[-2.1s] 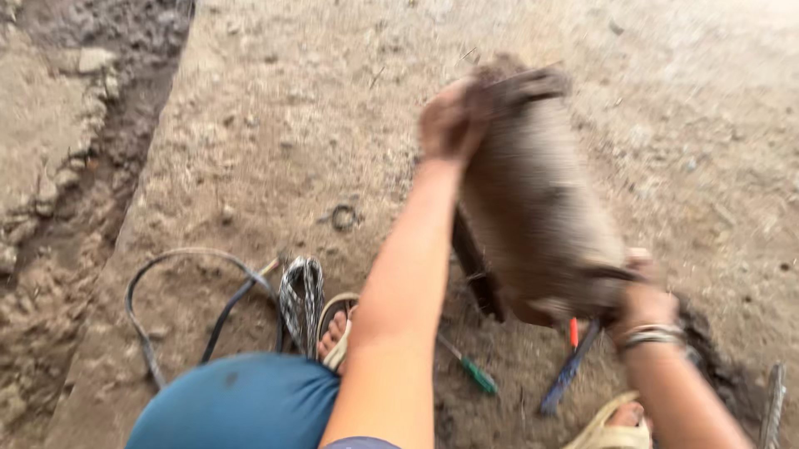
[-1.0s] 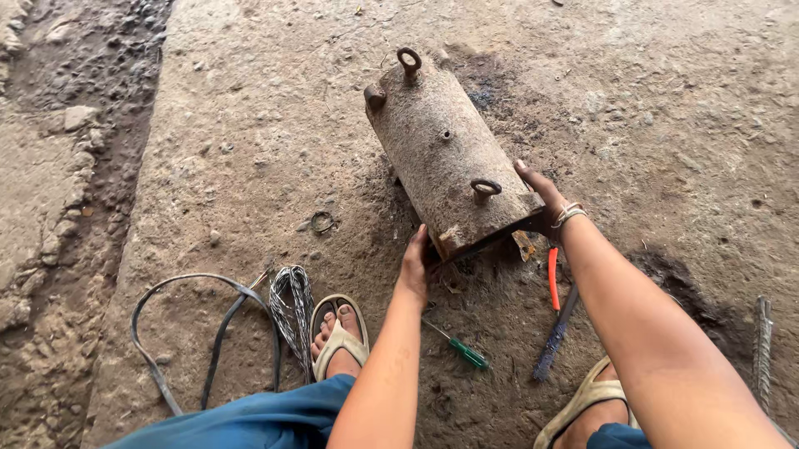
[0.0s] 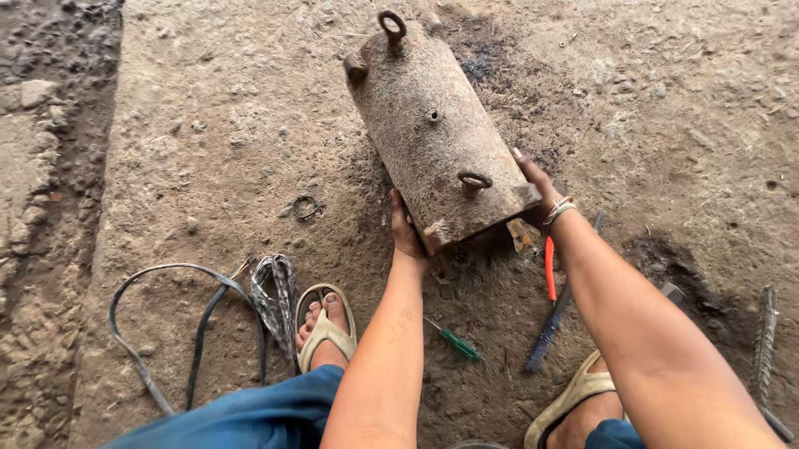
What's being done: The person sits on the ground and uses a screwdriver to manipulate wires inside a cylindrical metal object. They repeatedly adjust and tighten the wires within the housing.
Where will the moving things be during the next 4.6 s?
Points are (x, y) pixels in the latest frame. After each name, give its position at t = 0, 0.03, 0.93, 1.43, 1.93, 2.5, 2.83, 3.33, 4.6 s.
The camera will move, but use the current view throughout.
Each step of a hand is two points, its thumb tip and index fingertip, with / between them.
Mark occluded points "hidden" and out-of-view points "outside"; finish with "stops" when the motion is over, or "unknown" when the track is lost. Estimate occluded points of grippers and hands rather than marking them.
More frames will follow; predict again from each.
cylindrical metal motor housing with wire windings: (439, 143) (442, 141) (452, 204) (455, 175) (442, 103) (437, 111) (388, 105) (373, 84) (393, 122)
left hand: (392, 190)/(422, 179) (391, 189)/(420, 178) (379, 261)/(405, 249) (357, 231)/(410, 230) (400, 91)/(379, 70) (482, 88)/(464, 76) (524, 122)/(510, 115) (483, 127)/(474, 123) (364, 171)/(358, 171)
right hand: (518, 153)/(511, 173) (518, 152)/(508, 179) (550, 276)/(516, 237) (568, 210)/(528, 203) (486, 106)/(516, 86) (516, 183)/(522, 179) (586, 168)/(597, 171) (556, 132)/(579, 145) (438, 91)/(444, 69)

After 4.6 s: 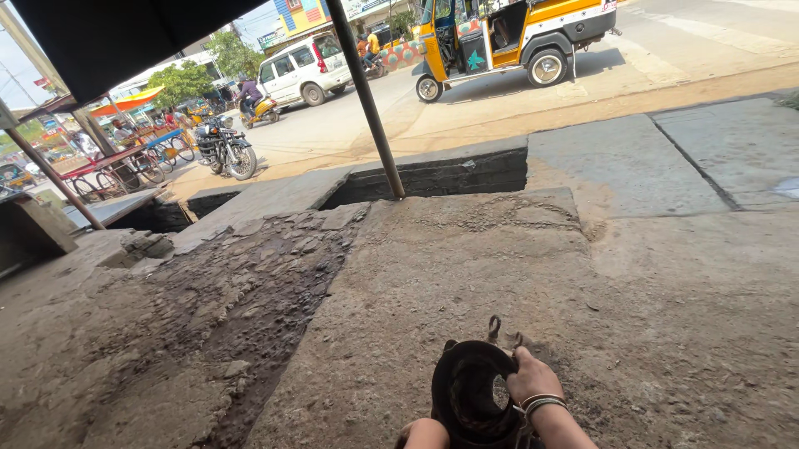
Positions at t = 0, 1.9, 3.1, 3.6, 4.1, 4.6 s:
cylindrical metal motor housing with wire windings: (477, 393) (506, 419) (507, 412) (490, 415) (494, 416) (490, 410)
left hand: (451, 437)/(445, 434) outside outside outside outside outside
right hand: (515, 374)/(518, 354) (544, 392)/(540, 374) (536, 375)/(535, 356) (524, 375)/(522, 357) (528, 382)/(515, 352) (496, 369)/(498, 358)

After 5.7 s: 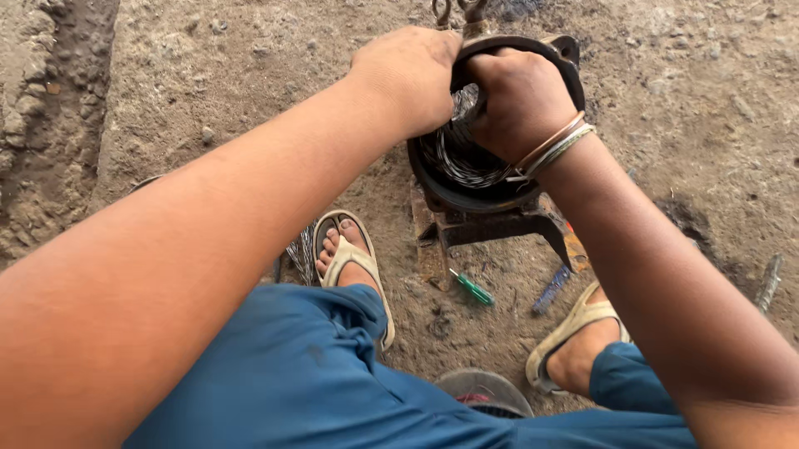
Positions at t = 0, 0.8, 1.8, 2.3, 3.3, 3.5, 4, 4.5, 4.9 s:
cylindrical metal motor housing with wire windings: (493, 131) (497, 125) (499, 123) (491, 126) (511, 136) (510, 134) (524, 150) (531, 150) (532, 145)
green-handled screwdriver: (464, 282) (464, 282) (464, 282) (464, 282) (568, 272) (554, 243) (546, 256) (535, 249) (537, 242)
left hand: (432, 91)/(441, 61) (434, 121)/(435, 39) (422, 163)/(474, 102) (436, 174)/(455, 91) (451, 182)/(494, 92) (447, 179)/(490, 95) (551, 79)/(566, 47) (552, 68)/(555, 70) (554, 72)/(558, 65)
right hand: (481, 116)/(472, 78) (503, 193)/(496, 175) (486, 195)/(492, 167) (640, 172)/(650, 172) (568, 315)/(578, 285) (557, 284)/(577, 260) (552, 303)/(567, 272) (543, 301)/(556, 276) (540, 304)/(554, 262)

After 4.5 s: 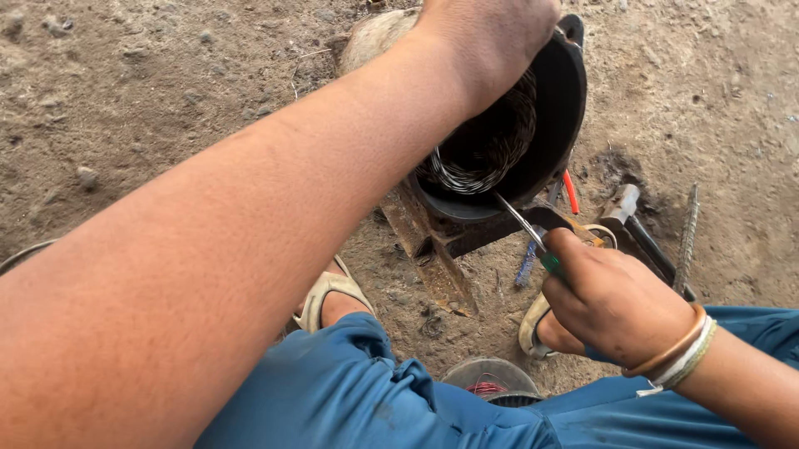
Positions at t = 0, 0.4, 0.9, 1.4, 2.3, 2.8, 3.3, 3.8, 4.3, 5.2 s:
cylindrical metal motor housing with wire windings: (487, 125) (485, 119) (481, 120) (474, 131) (488, 130) (491, 127) (503, 149) (512, 134) (505, 130) (487, 105)
green-handled screwdriver: (537, 242) (531, 230) (513, 229) (541, 243) (537, 236) (512, 231) (486, 234) (514, 226) (592, 224) (544, 99)
left hand: (499, 33)/(502, 35) (500, 37)/(503, 29) (502, 31)/(498, 33) (500, 94)/(517, 15) (521, 58)/(526, 3) (511, 32)/(521, 24) (491, 159)/(557, 18) (485, 202)/(568, 43) (588, 6)/outside outside/(557, 25)
right hand: (546, 286)/(551, 257) (539, 287)/(542, 241) (514, 269)/(521, 245) (527, 279)/(532, 236) (515, 266)/(525, 231) (493, 256)/(504, 237) (478, 257)/(492, 233) (489, 249)/(511, 211) (567, 229)/(579, 216) (622, 3)/(615, 27)

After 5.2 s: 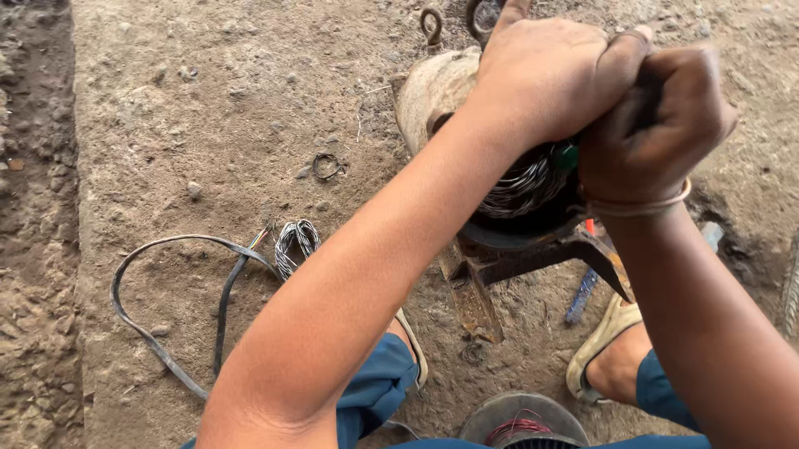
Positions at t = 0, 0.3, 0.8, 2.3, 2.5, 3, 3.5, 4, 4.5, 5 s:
cylindrical metal motor housing with wire windings: (512, 156) (520, 156) (532, 169) (525, 160) (529, 165) (539, 168) (526, 171) (526, 155) (525, 134) (537, 132)
green-handled screwdriver: (564, 156) (572, 169) (586, 193) (524, 329) (515, 328) (514, 334) (514, 335) (546, 354) stops
left hand: (641, 31)/(590, 78) (672, 83)/(603, 62) (508, 206)/(561, 45) (487, 145)/(555, 42) (500, 137)/(573, 37) (489, 174)/(568, 37) (481, 143)/(537, 38) (547, 181)/(547, 178) (542, 161)/(548, 156) (541, 153)/(543, 154)
right hand: (652, 63)/(647, 85) (647, 27)/(645, 13) (573, 198)/(599, 172) (533, 362)/(541, 335) (531, 355)/(533, 335) (542, 351)/(534, 334) (540, 364)/(531, 330) (577, 166)/(561, 151) (559, 160)/(548, 146) (587, 151)/(566, 131)

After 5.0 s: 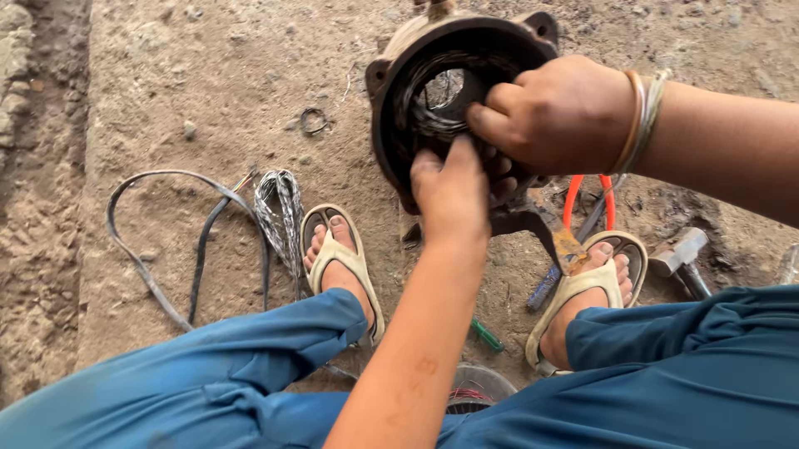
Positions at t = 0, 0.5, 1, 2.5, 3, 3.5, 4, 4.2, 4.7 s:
left hand: (467, 133)/(473, 136) (457, 136)/(451, 119) (455, 133)/(452, 119) (449, 145)/(454, 137) (450, 154)/(448, 145) (454, 150)/(451, 132) (458, 143)/(447, 125) (460, 143)/(446, 124) (461, 142)/(449, 133)
right hand: (509, 135)/(491, 113) (495, 120)/(490, 103) (495, 129)/(476, 107) (503, 142)/(483, 115) (504, 141)/(482, 114) (505, 140)/(486, 113) (503, 139)/(482, 110) (499, 137)/(483, 112) (504, 129)/(483, 115)

